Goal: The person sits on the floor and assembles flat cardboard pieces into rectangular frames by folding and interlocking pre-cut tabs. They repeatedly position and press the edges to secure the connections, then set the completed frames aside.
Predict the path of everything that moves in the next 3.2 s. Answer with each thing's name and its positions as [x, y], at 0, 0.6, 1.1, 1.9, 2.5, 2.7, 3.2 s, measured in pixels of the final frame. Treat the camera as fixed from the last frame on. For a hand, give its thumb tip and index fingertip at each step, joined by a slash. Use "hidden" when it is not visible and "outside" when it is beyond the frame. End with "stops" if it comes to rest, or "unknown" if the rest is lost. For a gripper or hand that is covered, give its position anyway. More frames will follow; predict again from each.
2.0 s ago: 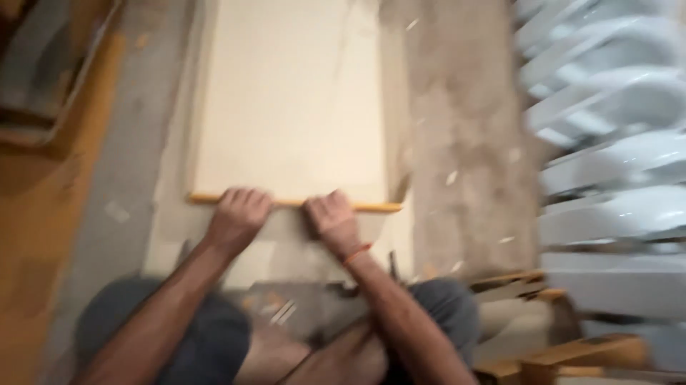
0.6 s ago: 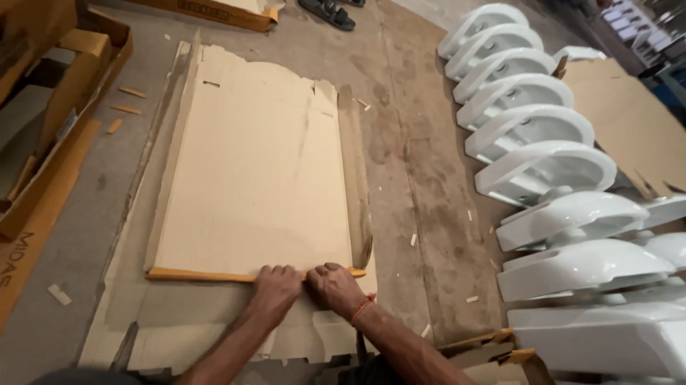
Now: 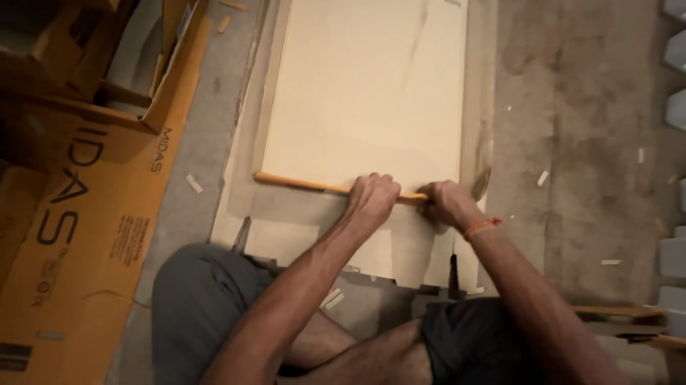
orange and beige cardboard box tray: [370, 75] [369, 108] [351, 103] [343, 103] [347, 92] [358, 91] [366, 94]
left hand: [386, 194]/[389, 194] [391, 202]/[394, 203] [411, 208]/[406, 205] [405, 198]/[403, 200] [390, 197]/[391, 198] [396, 195]/[397, 189] [350, 184]/[353, 171]
right hand: [425, 205]/[419, 198] [422, 217]/[416, 209] [418, 216]/[421, 213] [432, 207]/[425, 199] [420, 208]/[415, 198] [412, 201]/[408, 192] [403, 204]/[405, 196]

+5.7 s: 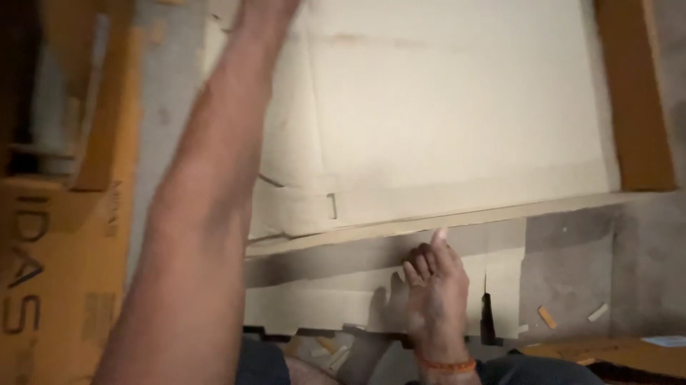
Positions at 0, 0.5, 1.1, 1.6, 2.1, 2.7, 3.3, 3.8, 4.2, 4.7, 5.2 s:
orange and beige cardboard box tray: [439, 102] [432, 124] [369, 126] [382, 162] [365, 170] [371, 145] [362, 143] [352, 130] [347, 138] [358, 121] [346, 130]
right hand: [443, 236]/[435, 253] [395, 228]/[400, 230] [476, 193]/[489, 180] [391, 346]/[370, 248] [390, 316]/[384, 262] [336, 246]/[357, 196] [368, 218]/[416, 189] [386, 212]/[439, 186] [390, 213]/[444, 191] [404, 207]/[415, 188] [548, 235]/[531, 212]

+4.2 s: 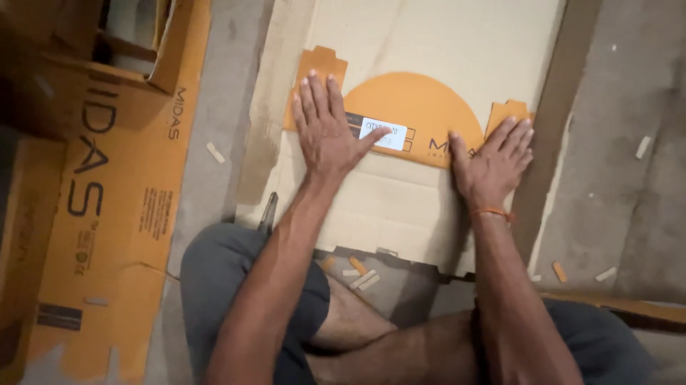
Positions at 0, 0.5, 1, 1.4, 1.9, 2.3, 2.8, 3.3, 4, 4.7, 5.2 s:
orange and beige cardboard box tray: [423, 48] [443, 25] [441, 26] [420, 49] [421, 50] [416, 48] [421, 56] [427, 84] [425, 82] [413, 86] [418, 72]
left hand: [391, 132]/[329, 79] [415, 121]/[372, 51] [472, 182]/[468, 177] [424, 235]/[437, 208] [424, 236]/[439, 208] [426, 235]/[439, 206] [429, 237]/[443, 209] [273, 134]/[275, 124] [278, 122]/[283, 118] [297, 132]/[296, 135] [295, 154]/[303, 146]
right hand: [453, 137]/[513, 118] [472, 129]/[484, 112] [622, 168]/[610, 143] [538, 179]/[533, 166] [577, 158]/[560, 157] [557, 177]/[551, 142] [537, 169]/[545, 154] [533, 179]/[532, 172] [527, 180]/[530, 171] [529, 165]/[531, 162] [539, 161]/[536, 157]

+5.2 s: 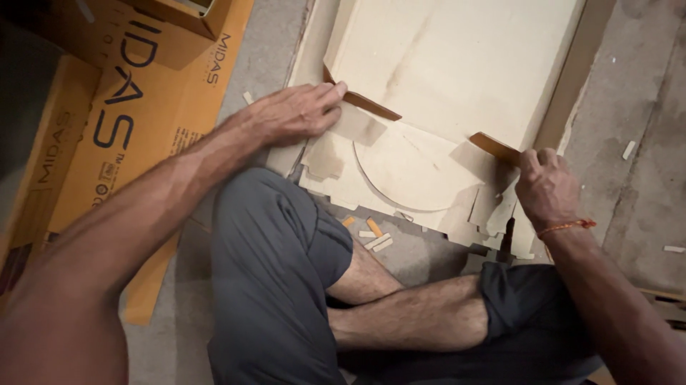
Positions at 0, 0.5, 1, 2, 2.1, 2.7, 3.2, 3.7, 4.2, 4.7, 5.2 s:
orange and beige cardboard box tray: [448, 59] [446, 59] [445, 65] [450, 72] [451, 75] [442, 81] [428, 78] [429, 81] [428, 77] [445, 73] [444, 74]
left hand: [317, 111]/[327, 105] [314, 184]/[332, 112] [324, 127]/[314, 126] [385, 59]/[362, 72] [433, 59]/[421, 72] [495, 171]/[501, 169] [485, 187]/[489, 176] [483, 183]/[487, 175] [494, 177]/[494, 168] [484, 128]/[479, 140] [473, 126]/[471, 138]
right hand: [531, 165]/[528, 162] [532, 164]/[528, 162] [527, 167]/[519, 164] [519, 209]/[518, 184] [520, 205]/[515, 187] [535, 185]/[545, 189] [522, 161]/[535, 149] [502, 196]/[500, 177] [494, 182]/[501, 191] [499, 192]/[514, 188] [506, 194]/[521, 195]

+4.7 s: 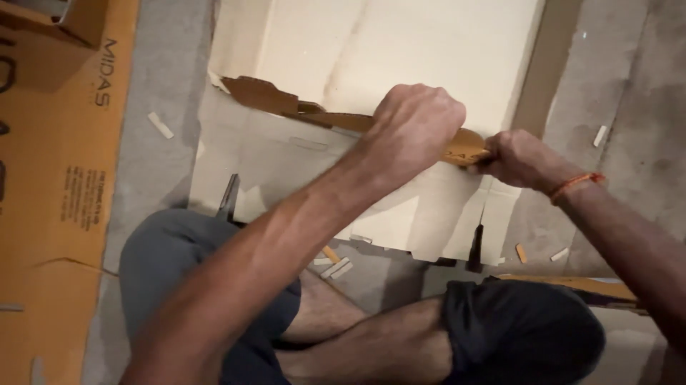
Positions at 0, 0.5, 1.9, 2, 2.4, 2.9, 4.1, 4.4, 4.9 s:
orange and beige cardboard box tray: [391, 48] [391, 50] [393, 51] [392, 50] [391, 40] [418, 45] [410, 50] [407, 49] [415, 39]
left hand: [440, 114]/[437, 128] [427, 113]/[428, 126] [441, 109]/[441, 123] [441, 113]/[443, 126] [442, 124]/[433, 128] [204, 129]/[216, 80] [255, 165]/[267, 140] [281, 116]/[254, 109] [272, 101]/[268, 92]
right hand: [472, 171]/[487, 163] [480, 172]/[495, 169] [499, 168]/[494, 160] [497, 168]/[497, 163] [490, 161]/[497, 154] [549, 162]/[545, 149] [428, 199]/[418, 178] [424, 195]/[415, 179] [427, 186]/[415, 171]

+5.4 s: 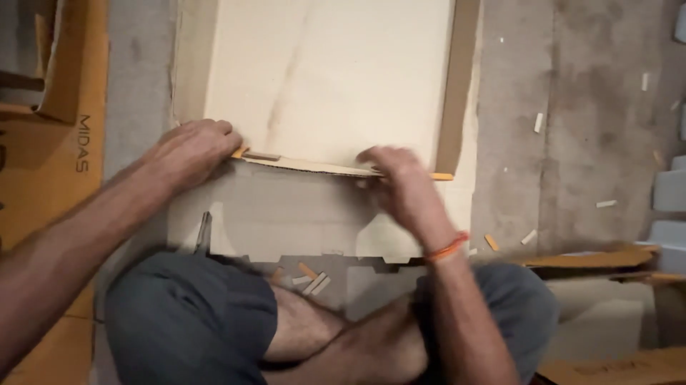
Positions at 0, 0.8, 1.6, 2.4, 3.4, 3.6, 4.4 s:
orange and beige cardboard box tray: [327, 70] [343, 39] [335, 43] [313, 13] outside outside [316, 22]
left hand: [237, 174]/[240, 150] [242, 165]/[245, 156] [242, 164]/[242, 150] [231, 139]/[217, 127] [233, 141]/[218, 125] [230, 148]/[221, 130] [225, 167]/[229, 156]
right hand: [384, 179]/[375, 155] [424, 181]/[425, 175] [421, 187]/[420, 177] [448, 141]/[457, 123] [438, 126]/[436, 107] [427, 138]/[421, 126] [407, 177]/[406, 169]

